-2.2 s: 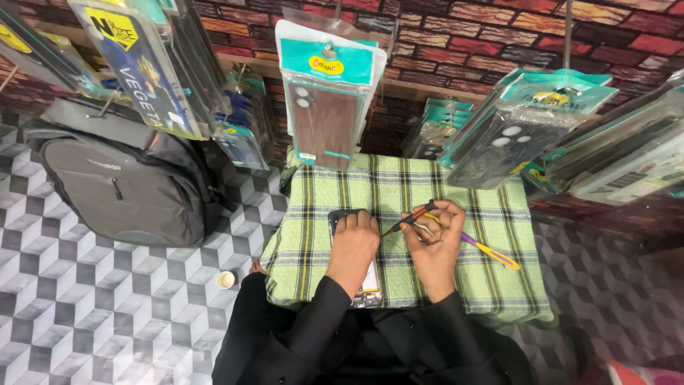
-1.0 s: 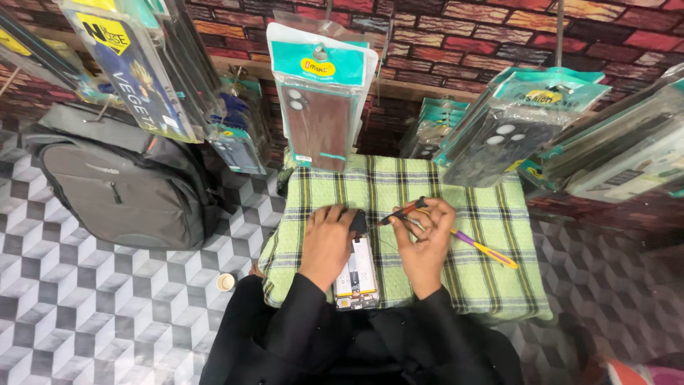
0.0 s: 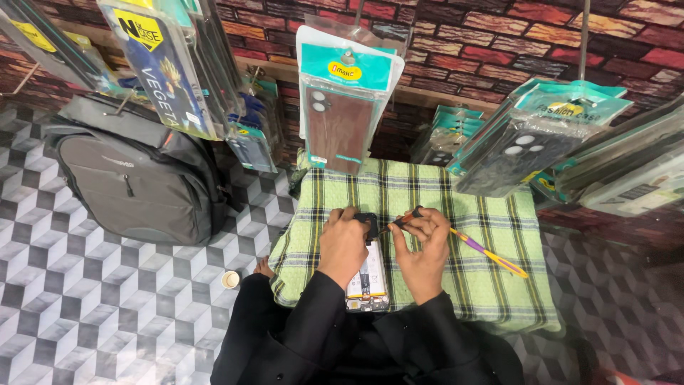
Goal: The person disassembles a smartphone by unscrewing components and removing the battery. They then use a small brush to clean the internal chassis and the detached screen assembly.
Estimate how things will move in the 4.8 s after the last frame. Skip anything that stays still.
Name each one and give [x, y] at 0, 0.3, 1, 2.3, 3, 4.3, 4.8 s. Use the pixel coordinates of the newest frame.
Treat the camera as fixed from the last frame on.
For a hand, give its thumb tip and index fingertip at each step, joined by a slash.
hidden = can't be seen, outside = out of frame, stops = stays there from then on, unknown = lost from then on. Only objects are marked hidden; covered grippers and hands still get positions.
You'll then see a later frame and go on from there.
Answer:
opened smartphone: [363, 263] [367, 261] [368, 261] [372, 252] [372, 248] [376, 243] [373, 241]
black and orange precision screwdriver: [401, 221] [403, 220] [399, 224] [400, 214] [399, 208] [401, 204] [421, 196]
left hand: [361, 238]/[369, 232] [363, 238]/[372, 229] [363, 241]/[373, 229] [369, 235]/[377, 221] [367, 226]/[376, 221] [372, 225]/[377, 220] [374, 218]/[380, 216]
right hand: [393, 227]/[422, 210] [395, 226]/[424, 208] [396, 230]/[418, 211] [399, 225]/[417, 207] [398, 215]/[416, 198] [401, 218]/[415, 194] [415, 204]/[442, 185]

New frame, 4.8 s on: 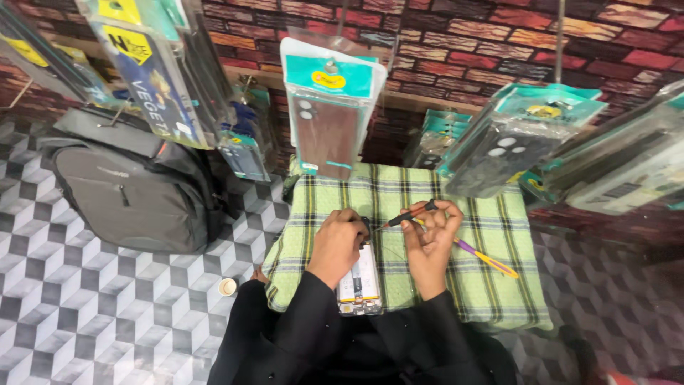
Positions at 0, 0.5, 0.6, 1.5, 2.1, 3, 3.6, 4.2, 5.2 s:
opened smartphone: [357, 266] [351, 266] [352, 267] [356, 267] [358, 268] [357, 268] [361, 272] [365, 274] [365, 278]
black and orange precision screwdriver: [409, 215] [427, 219] [425, 221] [426, 225] [430, 224] [385, 253] [391, 255] [392, 254] [397, 250]
left hand: [358, 240]/[365, 237] [360, 241]/[363, 236] [361, 241]/[362, 236] [365, 240]/[367, 234] [362, 240]/[364, 229] [350, 242]/[360, 212] [360, 242]/[374, 213] [365, 247]/[374, 222] [371, 246]/[377, 228]
right hand: [403, 224]/[433, 203] [420, 227]/[453, 208] [420, 230]/[452, 209] [421, 233]/[451, 211] [424, 233]/[455, 212] [373, 255]/[376, 243] [375, 257]/[376, 247] [377, 260]/[379, 250] [384, 250]/[384, 247]

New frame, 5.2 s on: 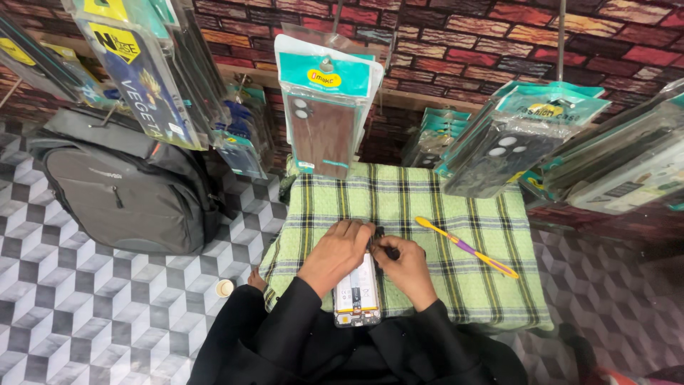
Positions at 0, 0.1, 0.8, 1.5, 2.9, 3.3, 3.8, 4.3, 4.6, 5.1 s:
black and orange precision screwdriver: [388, 248] [389, 245] [387, 233] [384, 215] [371, 224] [375, 227] [371, 225] [374, 224] [374, 226] [365, 230]
left hand: [362, 245]/[367, 227] [360, 245]/[366, 222] [356, 245]/[361, 207] [340, 251]/[351, 204] [344, 252]/[353, 215] [346, 253]/[349, 221] stops
right hand: [375, 249]/[375, 246] [375, 249]/[376, 239] [368, 246]/[368, 227] [380, 223]/[403, 193] [364, 235]/[383, 210] [361, 240]/[383, 218] [369, 234]/[382, 214] [366, 235]/[386, 214] [365, 235]/[386, 215] [365, 238]/[377, 217]

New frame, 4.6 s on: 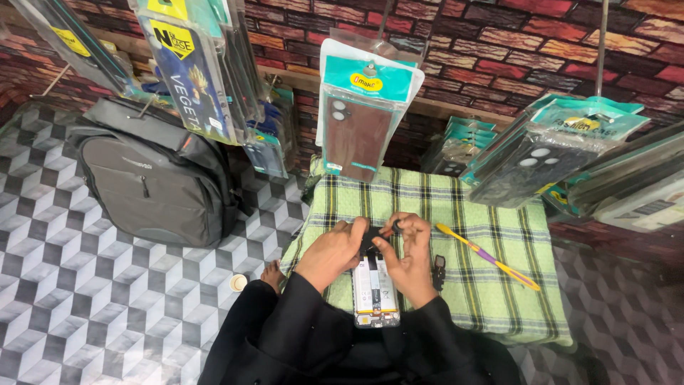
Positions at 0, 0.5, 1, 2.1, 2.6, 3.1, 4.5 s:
black and orange precision screwdriver: [387, 232] [378, 235] [387, 232] [388, 237] [379, 237] [385, 233] [400, 234]
left hand: [354, 255]/[361, 226] [358, 253]/[357, 225] [365, 245]/[354, 214] [361, 244]/[354, 212] [362, 240]/[354, 213] [362, 246]/[361, 233] [361, 250]/[361, 243]
right hand: [377, 241]/[399, 222] [376, 244]/[390, 224] [374, 245]/[394, 224] [376, 250]/[398, 231] [382, 248]/[390, 226] [386, 244]/[398, 224] [405, 233]/[425, 219]

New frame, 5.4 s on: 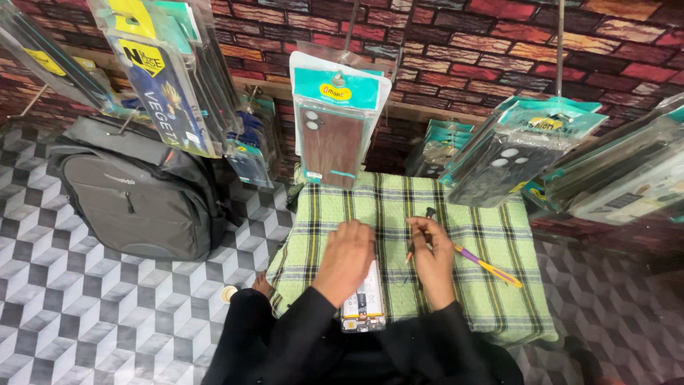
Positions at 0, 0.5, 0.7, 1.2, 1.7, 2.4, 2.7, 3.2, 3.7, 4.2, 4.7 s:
opened smartphone: [361, 280] [352, 281] [356, 284] [357, 282] [360, 281] [362, 282] [362, 284] [365, 282] [356, 262] [334, 264] [335, 265]
black and orange precision screwdriver: [420, 232] [426, 239] [420, 242] [392, 254] [393, 248] [391, 260] [391, 263] [390, 261] [398, 253] [409, 232] [401, 231]
left hand: [367, 248]/[368, 240] [395, 256]/[397, 244] [373, 254]/[372, 242] [353, 256]/[357, 235] [355, 255]/[357, 230] [360, 252]/[360, 232] [360, 255]/[360, 235] [370, 257]/[362, 221] [370, 284]/[345, 215] [359, 282]/[354, 235] [369, 285]/[361, 239]
right hand: [413, 229]/[408, 218] [422, 242]/[413, 228] [414, 250]/[402, 238] [379, 258]/[379, 251] [379, 253]/[379, 244] [379, 254]/[379, 248] [381, 256]/[389, 253] [383, 255]/[391, 253] [391, 250]/[393, 245] [399, 240]/[427, 216] [389, 236]/[418, 217]

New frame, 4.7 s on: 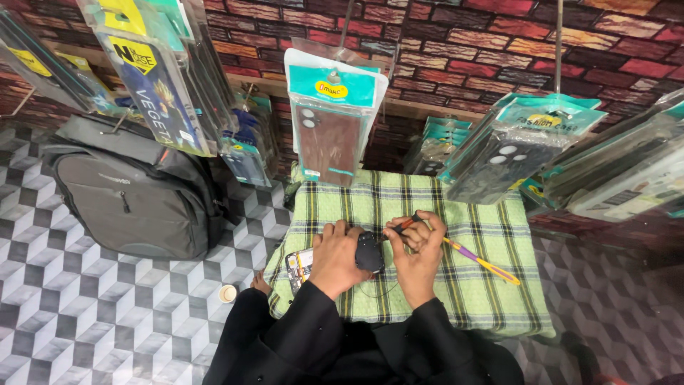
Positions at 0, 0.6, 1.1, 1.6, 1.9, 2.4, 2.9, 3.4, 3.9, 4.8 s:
black and orange precision screwdriver: [401, 226] [391, 229] [394, 230] [394, 228] [393, 229] [394, 229] [396, 228] [394, 226] [394, 226] [417, 222]
right hand: [389, 232]/[417, 212] [386, 240]/[403, 216] [385, 239]/[405, 225] [394, 234]/[409, 220] [394, 236]/[407, 220] [392, 235]/[409, 220] [392, 237]/[411, 221] [395, 235]/[411, 218] [389, 237]/[409, 220] [417, 228]/[427, 202]

